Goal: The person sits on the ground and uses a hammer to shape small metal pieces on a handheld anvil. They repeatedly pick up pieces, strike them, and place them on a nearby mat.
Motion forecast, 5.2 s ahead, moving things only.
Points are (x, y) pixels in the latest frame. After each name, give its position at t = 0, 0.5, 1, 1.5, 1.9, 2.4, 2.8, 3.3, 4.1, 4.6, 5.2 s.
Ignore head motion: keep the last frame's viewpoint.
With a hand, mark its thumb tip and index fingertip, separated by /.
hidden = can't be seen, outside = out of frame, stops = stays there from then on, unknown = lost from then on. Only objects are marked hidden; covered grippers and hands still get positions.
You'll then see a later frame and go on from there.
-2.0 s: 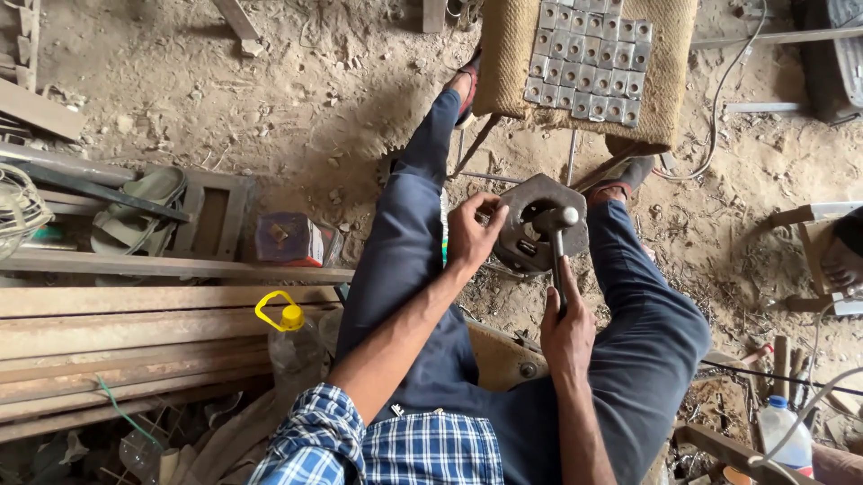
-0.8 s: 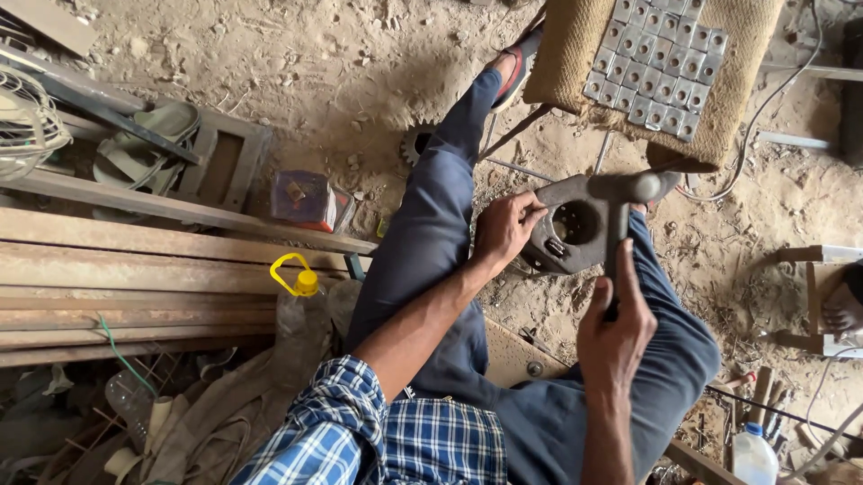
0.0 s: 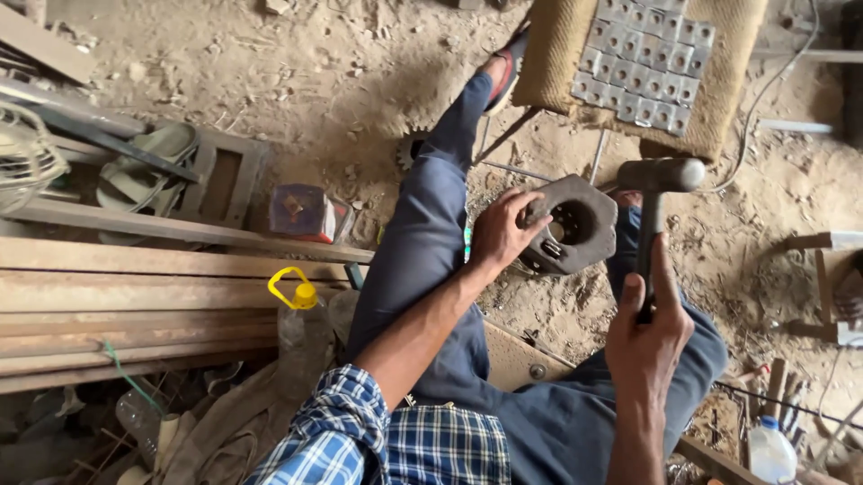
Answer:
ball-peen hammer: (650, 226) (627, 251) (612, 245) (611, 246) (604, 242) (614, 241) (607, 227) (606, 220) (582, 222) (585, 225) (586, 235)
small metal plate with a hole: (535, 209) (530, 199) (549, 184) (563, 203) (554, 202) (564, 206) (552, 197) (547, 199) (540, 199) (538, 202) (532, 197)
left hand: (548, 215)/(535, 201) (544, 194)/(539, 196) (559, 189)/(552, 185) (572, 210)/(561, 186) (565, 208)/(556, 179) (569, 211)/(563, 199) (558, 202)/(551, 163) (550, 203)/(543, 164) (548, 204)/(537, 172) (546, 207)/(535, 177) (543, 196)/(528, 194)
right hand: (635, 275)/(662, 241) (611, 295)/(632, 264) (603, 289)/(623, 253) (602, 288)/(623, 255) (596, 285)/(616, 251) (604, 280)/(621, 248) (599, 271)/(617, 239) (597, 265)/(617, 229) (578, 266)/(588, 235) (581, 267)/(594, 236) (575, 275)/(591, 238)

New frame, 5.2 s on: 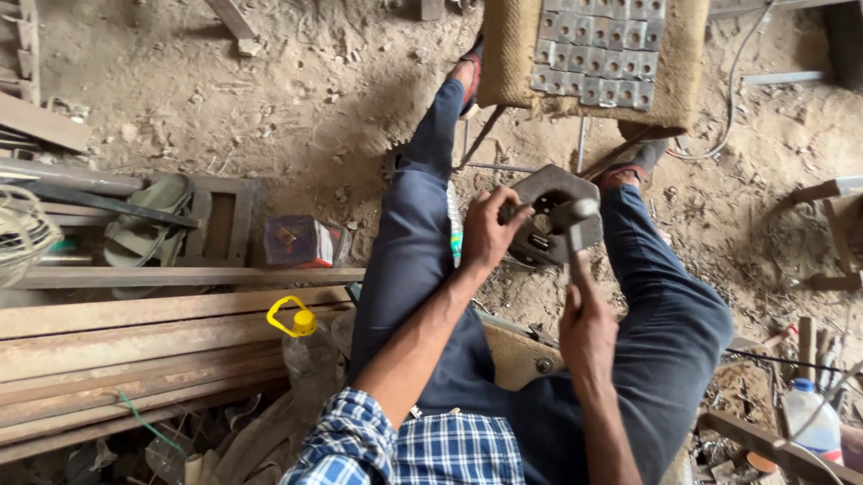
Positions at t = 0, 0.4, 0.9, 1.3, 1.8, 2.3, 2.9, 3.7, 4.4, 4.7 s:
ball-peen hammer: (574, 244) (574, 247) (574, 246) (570, 246) (578, 231) (569, 256) (573, 244) (576, 237) (576, 264) (581, 271)
left hand: (530, 206)/(515, 205) (532, 209)/(517, 212) (529, 210)/(524, 202) (525, 210)/(518, 189) (527, 212)/(515, 190) (523, 207)/(522, 199) (498, 191)/(503, 191) (508, 199)/(509, 199) (519, 214)/(513, 202) (519, 225)/(518, 210)
right hand: (569, 285)/(580, 247) (571, 287)/(586, 252) (572, 284)/(586, 249) (566, 284)/(581, 250) (571, 271)/(587, 236) (568, 300)/(580, 263) (575, 287)/(587, 253) (573, 277)/(583, 239) (573, 301)/(579, 278) (562, 312)/(563, 287)

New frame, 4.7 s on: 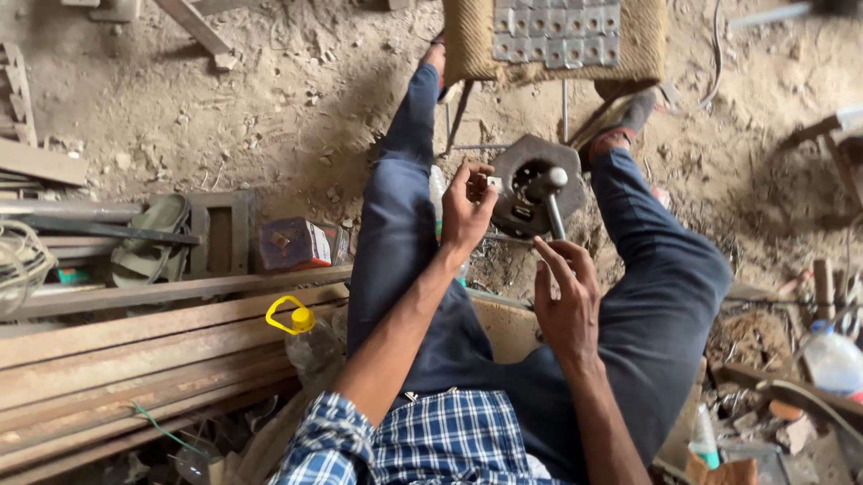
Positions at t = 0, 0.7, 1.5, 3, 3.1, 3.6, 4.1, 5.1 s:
small metal plate with a hole: (491, 185) (529, 255) (530, 258) (530, 260) (531, 260) (526, 254) (522, 254) (535, 261)
left hand: (494, 187)/(492, 172) (527, 258)/(536, 247) (528, 269)/(536, 249) (522, 262)/(532, 241) (522, 260)/(533, 241) (518, 254)/(526, 240) (520, 265)/(528, 244) (519, 276)/(527, 255)
right hand: (540, 264)/(538, 238) (530, 268)/(532, 255) (532, 272)/(535, 256) (541, 265)/(540, 256) (540, 264)/(540, 255) (527, 272)/(540, 251) (529, 269)/(538, 256) (543, 269)/(548, 252)

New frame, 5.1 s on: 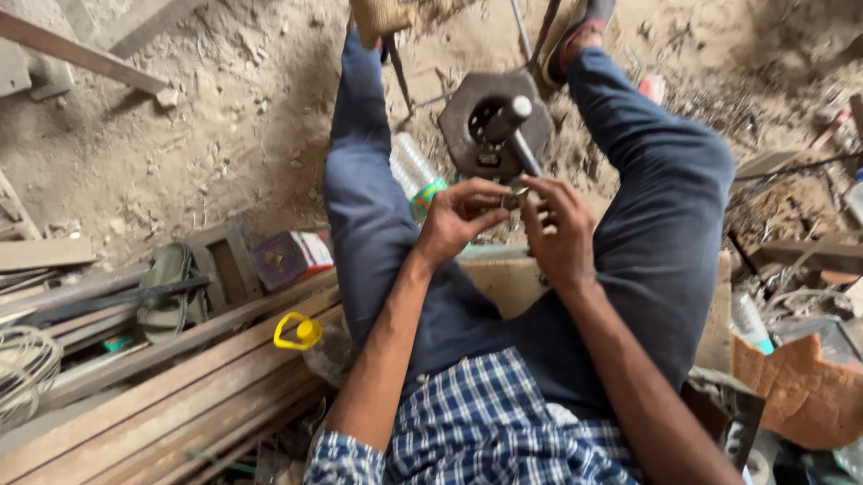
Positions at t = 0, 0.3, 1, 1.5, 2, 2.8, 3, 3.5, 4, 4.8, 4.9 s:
left hand: (504, 216)/(507, 192) (506, 213)/(507, 194) (508, 212)/(521, 196) (513, 217)/(521, 192) (512, 224)/(518, 189) (503, 222)/(520, 199) (509, 221)/(524, 201) (507, 219)/(521, 208) (512, 227)/(522, 203) (508, 220)/(513, 180) (497, 211)/(506, 172)
right hand: (525, 202)/(525, 182) (523, 197)/(528, 190) (518, 206)/(520, 192) (521, 202)/(524, 193) (517, 200)/(518, 198) (525, 217)/(512, 204) (522, 209)/(523, 198) (522, 210)/(526, 203) (525, 206)/(530, 201) (559, 186)/(551, 196) (586, 175)/(587, 170)

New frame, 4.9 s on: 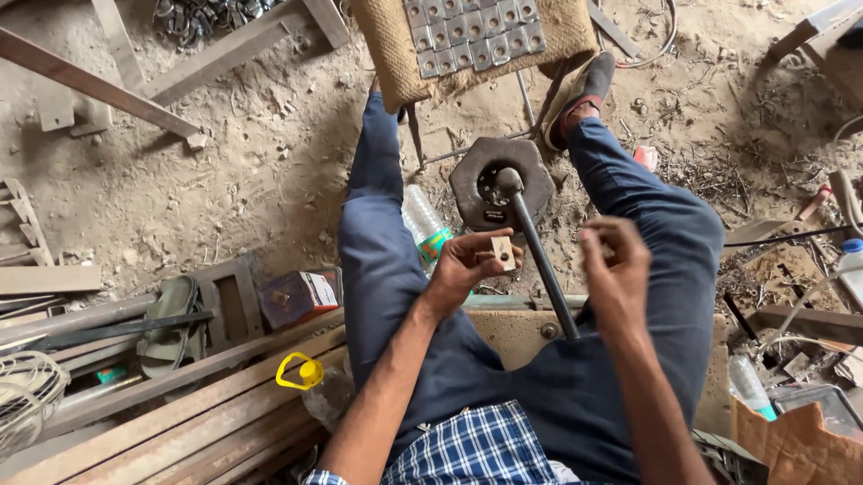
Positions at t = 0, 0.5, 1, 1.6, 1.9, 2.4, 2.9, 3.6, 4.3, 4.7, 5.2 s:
ball-peen hammer: (533, 240) (533, 240) (533, 240) (510, 234) (496, 223) (463, 218) (379, 181) (340, 185) (404, 206) (428, 210) (428, 210)
small metal plate with a hole: (503, 252) (485, 230) (472, 229) (450, 213) (435, 189) (459, 171) (454, 169) (456, 167) (457, 163) (449, 177) (455, 177)
left hand: (501, 267)/(510, 231) (484, 231)/(492, 221) (469, 223)/(479, 217) (453, 219)/(444, 204) (437, 181)/(438, 176) (437, 181)/(435, 173) (434, 177)/(438, 169) (434, 180)/(440, 172) (448, 175)/(440, 162) (454, 177)/(452, 172) (457, 176)/(451, 176)
right hand: (585, 238)/(586, 233) (583, 226)/(589, 228) (579, 224)/(575, 223) (529, 253)/(537, 225) (532, 243)/(538, 205) (528, 241)/(529, 206) (492, 215)/(489, 180) (480, 205)/(480, 165) (506, 228)/(507, 190) (511, 237)/(511, 196) (510, 236)/(510, 196)

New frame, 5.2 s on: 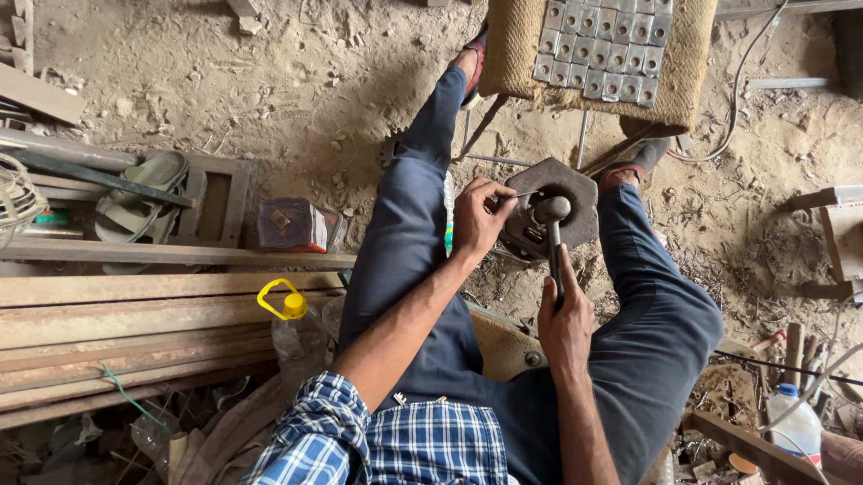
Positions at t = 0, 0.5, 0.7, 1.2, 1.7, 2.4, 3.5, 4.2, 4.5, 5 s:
ball-peen hammer: (554, 244) (553, 244) (553, 243) (551, 244) (541, 223) (539, 234) (570, 218) (570, 227) (570, 233) (550, 273)
small metal plate with a hole: (510, 198) (518, 198) (516, 200) (503, 193) (509, 193) (498, 189) (505, 164) (505, 164) (505, 164) hidden
left hand: (515, 199)/(510, 196) (510, 207)/(512, 188) (512, 204)/(508, 186) (489, 177)/(490, 181) (484, 179)/(492, 182) (484, 199)/(491, 178) (500, 190)/(507, 189) (482, 179)/(491, 185) (512, 161)/(510, 164) (496, 197)/(487, 199)
right hand: (550, 279)/(566, 243) (548, 278)/(565, 242) (549, 277)/(567, 242) (546, 279)/(564, 243) (535, 260)/(551, 226) (533, 270)/(547, 235) (562, 246)/(580, 221) (560, 255)/(582, 229) (561, 265)/(578, 237) (546, 281)/(564, 261)

